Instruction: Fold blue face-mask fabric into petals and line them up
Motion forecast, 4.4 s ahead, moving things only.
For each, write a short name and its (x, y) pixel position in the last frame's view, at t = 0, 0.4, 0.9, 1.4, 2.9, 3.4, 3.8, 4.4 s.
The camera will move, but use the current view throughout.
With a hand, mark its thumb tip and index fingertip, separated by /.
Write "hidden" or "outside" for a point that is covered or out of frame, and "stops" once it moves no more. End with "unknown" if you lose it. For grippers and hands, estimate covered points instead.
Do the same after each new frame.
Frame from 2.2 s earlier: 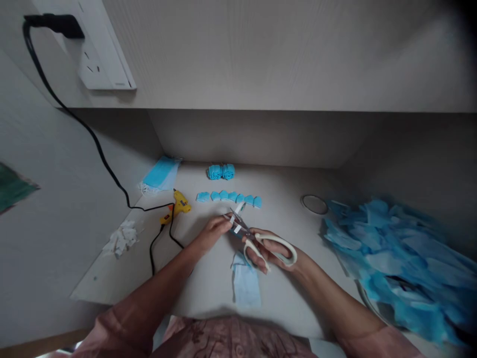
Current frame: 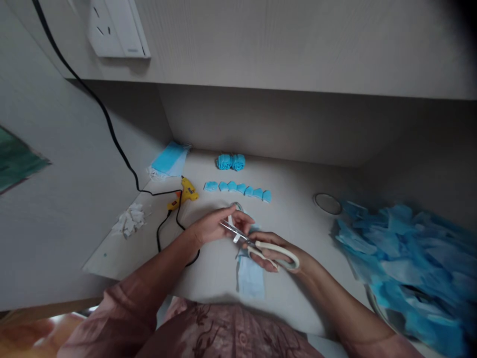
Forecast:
cream-handled scissors: (258, 247) (255, 252) (254, 254) (275, 237) (271, 236) (272, 234) (272, 235) (265, 245)
thin roll of white tape: (237, 216) (242, 219) (238, 218) (240, 209) (250, 212) (251, 211) (253, 212) (248, 210)
left hand: (237, 205)/(252, 226) (240, 217)/(249, 236) (245, 214)/(247, 235) (229, 194)/(247, 212) (247, 221)/(253, 227) (249, 220)/(257, 223) (247, 215)/(244, 230) (244, 210)/(246, 217)
right hand: (261, 253)/(246, 249) (253, 261)/(242, 254) (250, 265)/(244, 255) (285, 250)/(257, 235) (277, 234)/(251, 236) (280, 229)/(255, 234) (279, 230)/(255, 235) (272, 253)/(249, 246)

